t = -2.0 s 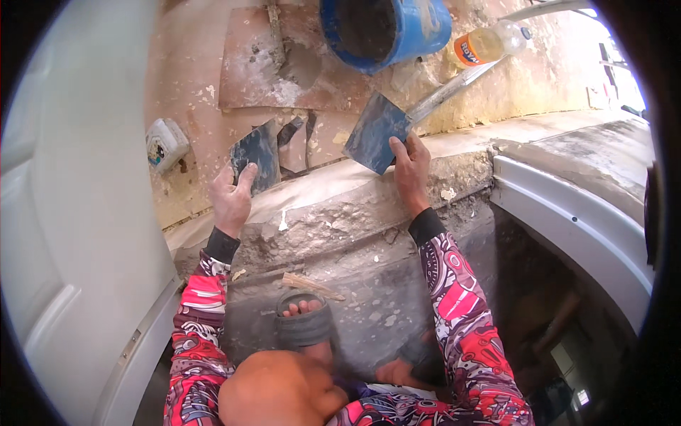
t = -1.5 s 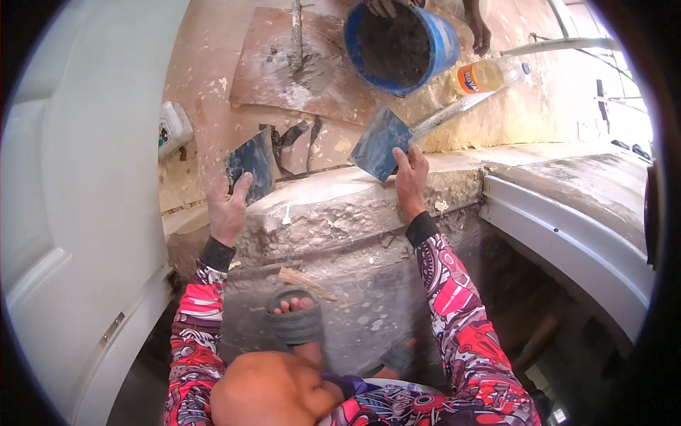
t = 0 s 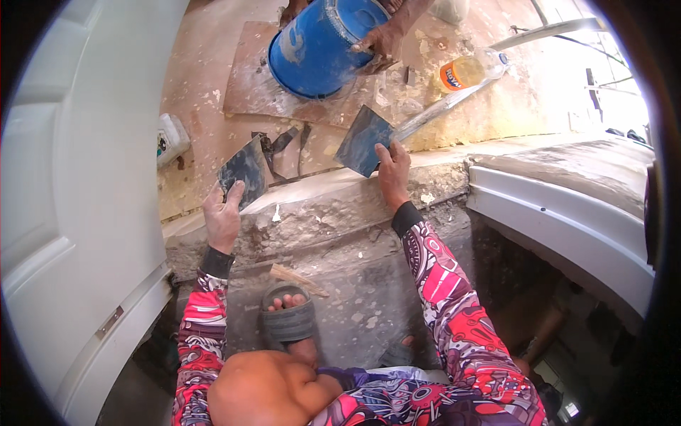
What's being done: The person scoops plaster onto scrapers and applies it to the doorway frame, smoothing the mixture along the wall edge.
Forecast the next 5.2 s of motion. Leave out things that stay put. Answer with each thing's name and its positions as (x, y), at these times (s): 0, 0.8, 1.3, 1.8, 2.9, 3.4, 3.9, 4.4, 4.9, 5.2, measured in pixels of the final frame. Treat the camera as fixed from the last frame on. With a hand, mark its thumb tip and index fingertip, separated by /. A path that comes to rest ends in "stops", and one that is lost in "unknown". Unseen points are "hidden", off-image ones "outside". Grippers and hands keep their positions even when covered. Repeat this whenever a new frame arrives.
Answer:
flat metal scraper: (244, 171) (245, 172) (238, 174) (216, 185) (246, 138) (267, 108) (288, 100) (305, 96) (306, 58) (326, 68)
flat metal scraper: (365, 141) (364, 141) (355, 148) (383, 99) (420, 146) (410, 144) (409, 145) (410, 144) (413, 141) (365, 115)
lump of gray plaster: hidden hidden hidden hidden (307, 77) (307, 77) (307, 77) (317, 74) (324, 36) (361, 54)
left hand: (239, 184)/(240, 179) (240, 183)/(242, 177) (233, 184)/(234, 178) (216, 198)/(214, 193) (244, 145)/(242, 138) (265, 110)/(260, 110) (285, 97)/(284, 96) (300, 94)/(301, 91) (301, 60)/(305, 52) (310, 88)/(318, 69)
right hand: (378, 145)/(387, 158) (378, 144)/(389, 158) (367, 145)/(372, 152) (388, 102)/(393, 106) (435, 154)/(435, 159) (424, 150)/(424, 162) (421, 151)/(420, 162) (423, 150)/(422, 159) (424, 146)/(424, 147) (391, 124)/(383, 112)

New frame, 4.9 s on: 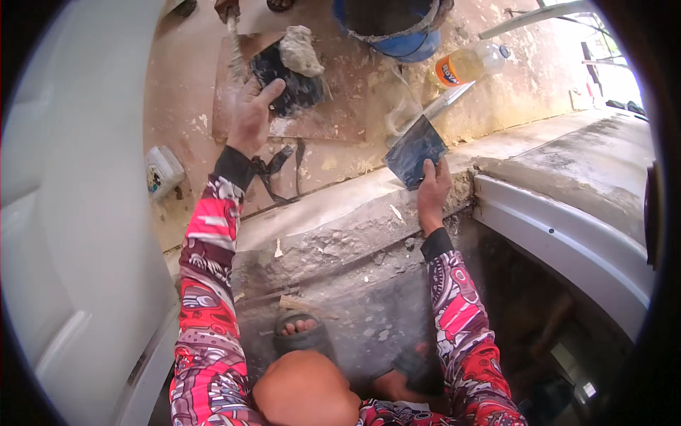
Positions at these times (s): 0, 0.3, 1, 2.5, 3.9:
flat metal scraper: (286, 78) (305, 100) (410, 273) (422, 290) (478, 334)
flat metal scraper: (415, 152) (358, 139) (467, 253) (458, 290) (449, 285)
lump of gray plaster: (301, 51) (341, 84) (474, 285) (452, 314) hidden
left hand: (280, 81)/(284, 70) (291, 127)/(296, 103) (349, 299)/(410, 278) (404, 310)/(409, 291) (446, 339)/(481, 346)
right hand: (427, 157)/(427, 157) (388, 147)/(378, 132) (476, 266)/(487, 254) (472, 300)/(470, 292) (468, 298)/(468, 282)

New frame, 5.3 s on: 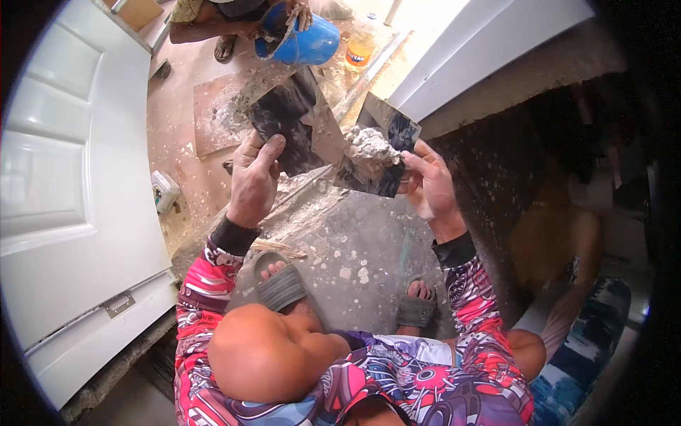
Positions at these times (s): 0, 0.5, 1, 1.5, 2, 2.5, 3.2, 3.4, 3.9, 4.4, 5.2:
flat metal scraper: (296, 121) (314, 118) (290, 141) (325, 124) (454, 97) hidden (618, 203) (604, 199) hidden hidden (576, 74)
flat metal scraper: (377, 147) (405, 144) (426, 154) (469, 187) (553, 166) (577, 157) (576, 126) (578, 113) (582, 52) (593, 120) (582, 152)
lump of gray plaster: (370, 148) (416, 135) (428, 149) (469, 182) (549, 165) (567, 165) (572, 136) (578, 125) hidden hidden (582, 167)
left hand: (278, 138)/(284, 122) (297, 136)/(303, 117) (279, 153)/(280, 140) (316, 132)/(326, 119) (455, 111)/(443, 101) unknown
right hand: (406, 156)/(394, 145) (439, 147)/(418, 132) (454, 149)/(433, 140) (497, 182)/(477, 174) (575, 193)/(558, 165) (598, 187)/(580, 175) (593, 132)/(576, 127) (598, 120)/(580, 107) (623, 106)/(598, 88) (608, 113)/(586, 105) (601, 135)/(578, 132)

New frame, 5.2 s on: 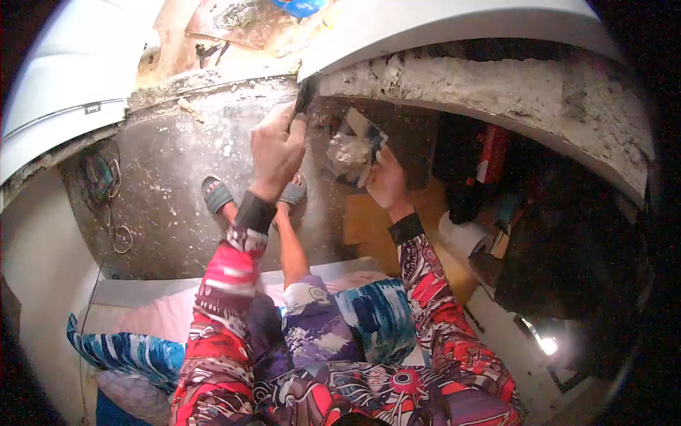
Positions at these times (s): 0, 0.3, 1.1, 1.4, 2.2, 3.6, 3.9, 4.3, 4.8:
flat metal scraper: (306, 94) (337, 88) (392, 87) (395, 89) (386, 93) (248, 134) (192, 124) (179, 114) (246, 125)
flat metal scraper: (356, 147) (378, 174) (399, 193) (396, 186) (392, 185) (312, 104) (317, 111) (310, 124) (293, 127)
lump of gray plaster: (349, 153) (375, 176) (389, 188) (394, 193) (391, 191) (314, 130) (320, 119) (310, 129) (294, 133)
left hand: (300, 123)/(301, 106) (331, 107)/(331, 88) (394, 124)/(386, 89) (371, 130)/(384, 96) (350, 125)/(381, 93) (203, 158)/(226, 134) (148, 147)/(166, 115) (151, 132)/(164, 106) (216, 113)/(234, 107)
right hand: (381, 150)/(368, 139) (399, 175)/(390, 164) (412, 194)/(403, 182) (417, 190)/(410, 183) (416, 188)/(413, 178) (341, 126)/(315, 102) (360, 115)/(347, 93) (349, 120)/(336, 102) (321, 127)/(317, 114)

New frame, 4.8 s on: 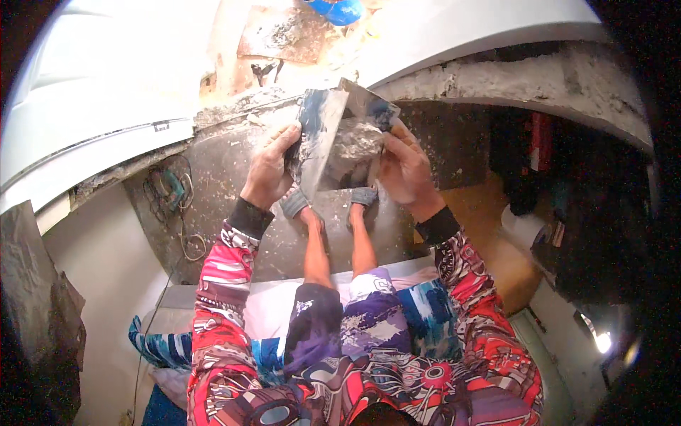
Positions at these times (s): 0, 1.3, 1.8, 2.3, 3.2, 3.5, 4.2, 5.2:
flat metal scraper: (317, 136) (289, 125) (320, 160) (298, 189) (340, 166) (382, 175) (372, 172) (409, 95)
flat metal scraper: (356, 135) (371, 135) (363, 123) (376, 139) (408, 148) (396, 138) (388, 137) (411, 146)
lump of gray plaster: (358, 141) (371, 137) (364, 126) (375, 142) (403, 150) (390, 140) (386, 143) (405, 145)
left hand: (291, 128)/(305, 122) (284, 159)/(286, 171) (309, 197)/(312, 174) (290, 203)/(291, 205) (322, 191)/(326, 175) (355, 198)/(371, 176) (360, 187)/(362, 177) (387, 132)/(393, 109)
right hand: (379, 134)/(374, 123) (397, 134)/(388, 119) (394, 121)/(385, 104) (404, 143)/(392, 130) (433, 160)/(428, 151) (425, 151)/(418, 141) (412, 144)/(401, 142) (437, 139)/(424, 131)

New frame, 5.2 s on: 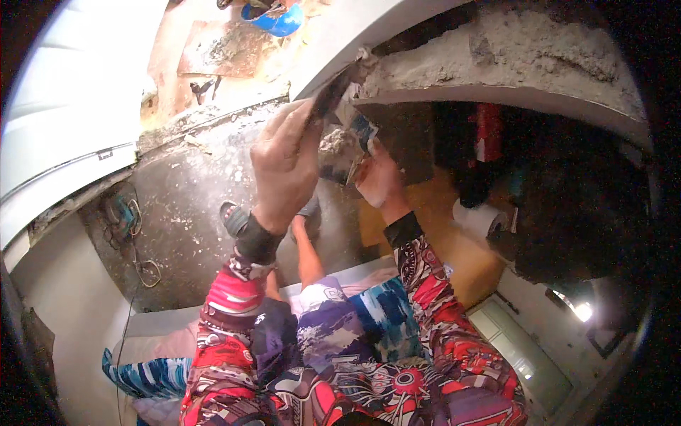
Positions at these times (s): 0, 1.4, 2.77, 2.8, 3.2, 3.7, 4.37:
flat metal scraper: (335, 89) (322, 74) (271, 168) (267, 166) (257, 153) (314, 111) (343, 63)
flat metal scraper: (346, 147) (349, 161) (339, 144) (339, 143) (337, 136) (359, 145) (352, 170)
lump of gray plaster: (339, 147) (347, 165) (331, 144) (331, 143) (329, 139) (339, 158) (350, 180)
left hand: (314, 129)/(319, 106) (303, 93)/(306, 82) (248, 184)/(269, 165) (244, 182)/(266, 164) (235, 177)/(264, 160) (286, 127)/(321, 114) (317, 73)/(323, 64)
right hand: (372, 138)/(359, 131) (378, 161)/(373, 157) (369, 144)/(362, 135) (371, 145)/(362, 135) (367, 145)/(363, 133) (383, 159)/(381, 155) (382, 182)/(384, 175)

